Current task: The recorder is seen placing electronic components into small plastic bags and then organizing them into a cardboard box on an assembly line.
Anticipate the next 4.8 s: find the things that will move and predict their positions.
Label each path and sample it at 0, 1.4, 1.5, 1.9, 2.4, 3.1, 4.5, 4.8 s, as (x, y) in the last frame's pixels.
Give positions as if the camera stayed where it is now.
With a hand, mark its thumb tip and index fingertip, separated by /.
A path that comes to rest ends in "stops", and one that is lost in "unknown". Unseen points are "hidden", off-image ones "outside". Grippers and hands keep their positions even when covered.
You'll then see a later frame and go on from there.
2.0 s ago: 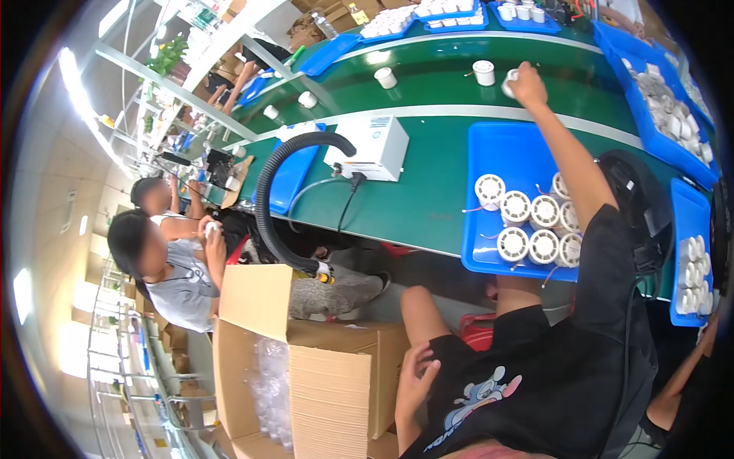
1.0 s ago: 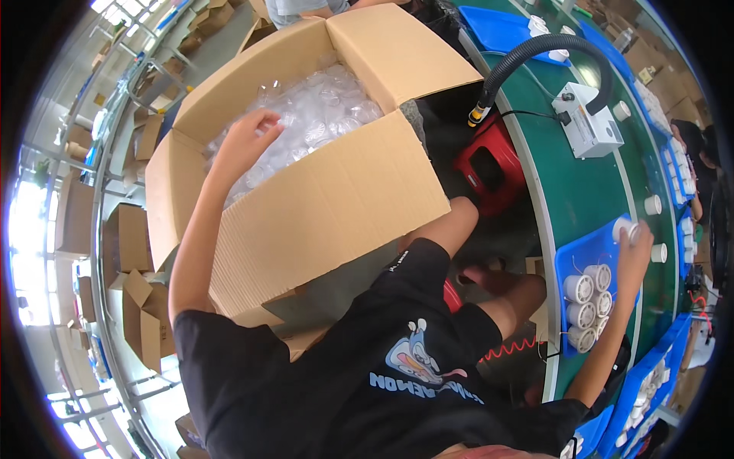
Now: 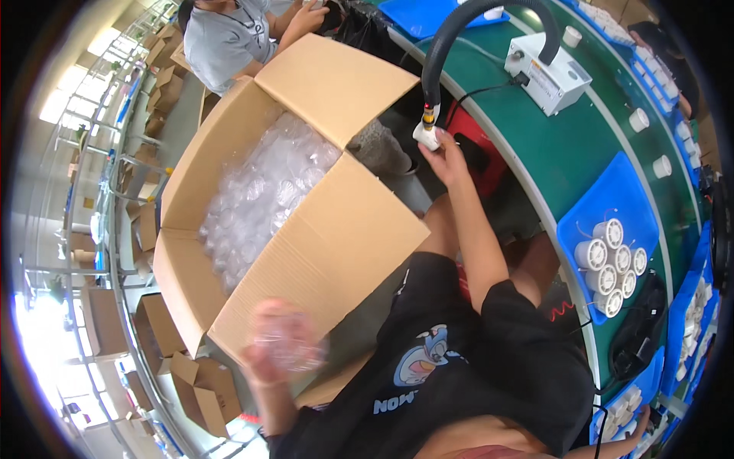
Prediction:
white cylindrical fan unit: (428, 137) (536, 234) (532, 232) (514, 266) (509, 282) (505, 292) (499, 297) (500, 297)
clear plastic cup cover: (289, 342) (483, 259) (484, 268) (492, 268) (508, 286) (508, 291) (501, 296) (502, 296)
left hand: (243, 346)/(279, 297) (467, 246)/(475, 252) (470, 255)/(478, 262) (484, 245)/(491, 264) (501, 261)/(507, 287) (501, 263)/(502, 292) (490, 272)/(491, 290) (492, 268)/(494, 293)
right hand: (438, 130)/(433, 127) (528, 247)/(552, 238) (523, 246)/(547, 237) (521, 280)/(534, 258) (525, 283)/(523, 267) (514, 311)/(523, 279) (509, 314)/(517, 282) (508, 317)/(517, 283)

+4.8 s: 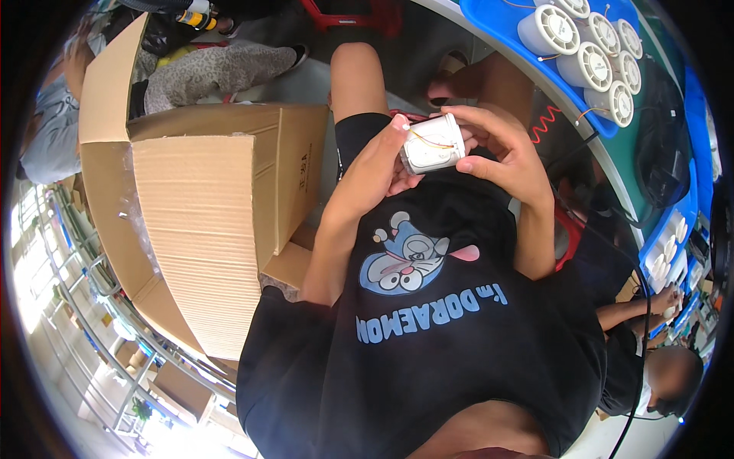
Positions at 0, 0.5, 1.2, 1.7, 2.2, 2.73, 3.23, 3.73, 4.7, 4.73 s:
white cylindrical fan unit: (435, 143) (459, 119) (487, 119) (476, 131) hidden hidden hidden hidden hidden hidden
white cylindrical fan unit: (548, 31) (548, 31) (548, 31) (548, 31) (548, 31) (548, 31) (548, 31) (571, 34) (429, 96) (419, 96)
clear plastic cup cover: (429, 146) (456, 124) (480, 121) (469, 132) hidden hidden hidden hidden hidden hidden
clear plastic cup cover: hidden hidden hidden hidden hidden hidden hidden (146, 143) (254, 17) (255, 15)
left hand: (396, 113)/(429, 140) (422, 98)/(475, 141) (476, 154)/(449, 85) (454, 152)/(432, 96) (563, 94)/outside (339, 198)/(319, 167) (151, 193)/(143, 189) (154, 143)/(138, 137) (278, 10)/(238, 19) (280, 11)/(240, 17)
right hand: (461, 167)/(449, 113) (492, 108)/(461, 85) (528, 109)/(499, 99) (492, 160)/(503, 96) (596, 49)/(620, 24) unknown

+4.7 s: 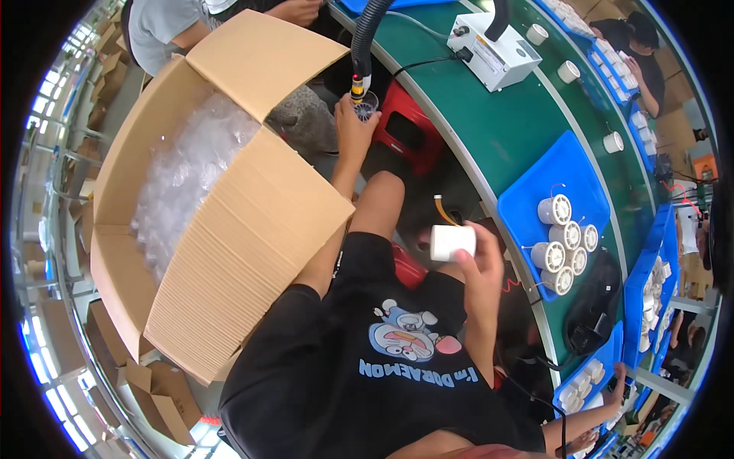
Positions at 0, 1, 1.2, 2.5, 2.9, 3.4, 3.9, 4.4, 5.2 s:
white cylindrical fan unit: (453, 242) (428, 203) (469, 245) (445, 286) (458, 269) (469, 259) (472, 265) (477, 268) (466, 265)
clear plastic cup cover: (365, 106) (366, 223) (418, 235) (438, 285) (449, 268) (461, 259) (465, 266) (470, 269) (458, 267)
left hand: (381, 117)/(355, 98) (385, 243)/(372, 205) (417, 254)/(425, 217) (435, 311)/(454, 268) (448, 300)/(460, 249) (457, 271)/(449, 248) (436, 250)/(455, 302) (451, 251)/(462, 256) (465, 284)/(460, 241)
right hand: (461, 248)/(470, 223) (430, 217)/(433, 191) (468, 266)/(473, 240) (448, 312)/(462, 269) (467, 282)/(475, 253) (485, 280)/(484, 252) (458, 288)/(493, 250) (462, 286)/(496, 258) (477, 272)/(478, 252)

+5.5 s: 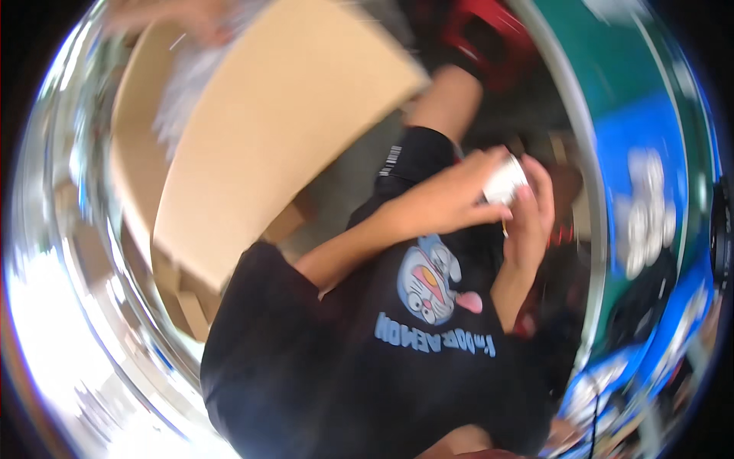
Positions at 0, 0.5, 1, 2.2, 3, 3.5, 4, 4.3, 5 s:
white cylindrical fan unit: (505, 181) (398, 161) (419, 159) (494, 182) (486, 161) (503, 185) (509, 160) (526, 109) (504, 148)
clear plastic cup cover: (500, 186) (388, 214) (238, 271) hidden hidden hidden hidden hidden hidden
clear plastic cup cover: hidden hidden hidden (159, 58) (427, 111) outside (454, 55) (470, 127) (492, 151)
left hand: (500, 213)/(496, 149) (373, 215)/(395, 189) (252, 269)/(239, 270) (173, 57)/(154, 64) (442, 126)/(426, 85) (451, 7)/outside (465, 68)/(451, 38) (472, 145)/(471, 102) (501, 175)/(507, 129)
right hand: (516, 182)/(517, 157) (394, 167)/(401, 134) (418, 159)/(426, 137) (499, 179)/(507, 174) (497, 152)/(497, 147) (515, 186)/(517, 179) (508, 162)/(526, 157) (507, 112)/(553, 114) (530, 149)/(520, 138)

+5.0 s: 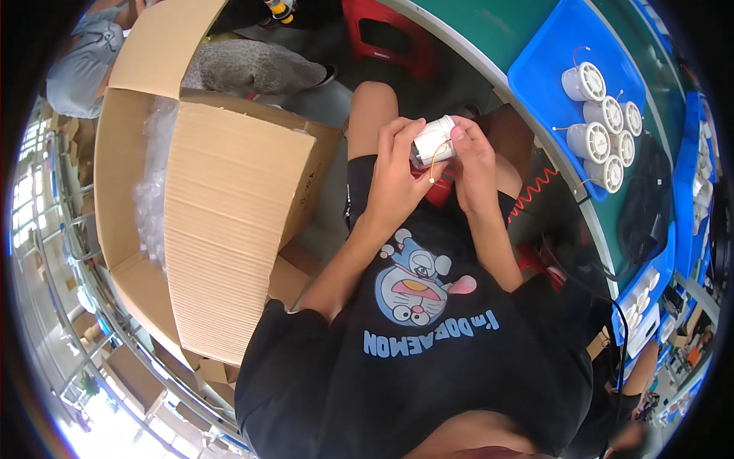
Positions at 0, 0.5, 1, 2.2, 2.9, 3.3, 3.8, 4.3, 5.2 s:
white cylindrical fan unit: (435, 140) (442, 152) (440, 162) (438, 166) (450, 163) (455, 155) (627, 98) outside (621, 15)
clear plastic cup cover: (424, 148) (438, 156) (435, 166) (434, 169) (448, 166) (453, 157) (623, 98) outside (621, 15)
left hand: (444, 166)/(426, 122) (450, 174)/(435, 133) (452, 188)/(427, 139) (449, 188)/(434, 145) (453, 185)/(446, 145) (463, 176)/(454, 135) (482, 174)/(468, 113) (396, 186)/(395, 175) (355, 260)/(347, 257)
right hand: (458, 128)/(448, 120) (470, 132)/(449, 126) (461, 171)/(456, 136) (462, 165)/(451, 143) (432, 184)/(455, 145) (443, 176)/(469, 135) (599, 119)/(638, 84) outside/(614, 2) unknown

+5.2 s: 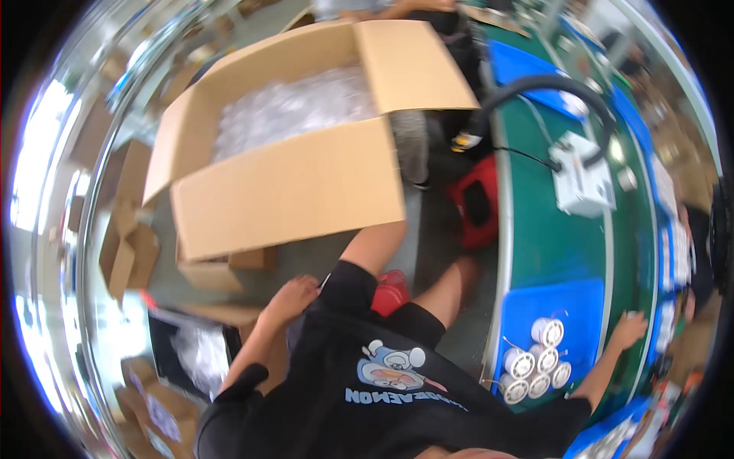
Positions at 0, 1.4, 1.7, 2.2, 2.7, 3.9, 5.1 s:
clear plastic cup cover: hidden hidden hidden (328, 107) (288, 80) (293, 86) (289, 110)
small clear plastic bag: hidden hidden (300, 99) (312, 104) (283, 79) (286, 87) (271, 95)
left hand: (321, 292)/(317, 285) (280, 118)/(279, 114) (299, 106)/(301, 98) (296, 101)/(288, 102) (270, 70)/(285, 81) (277, 98)/(281, 96) (252, 65)/(258, 70)
right hand: (630, 314)/(645, 314) (316, 103)/(318, 100) (304, 101)/(308, 97) (331, 118)/(330, 104) (286, 88)/(292, 70) (284, 97)/(297, 81) (280, 117)/(292, 107)

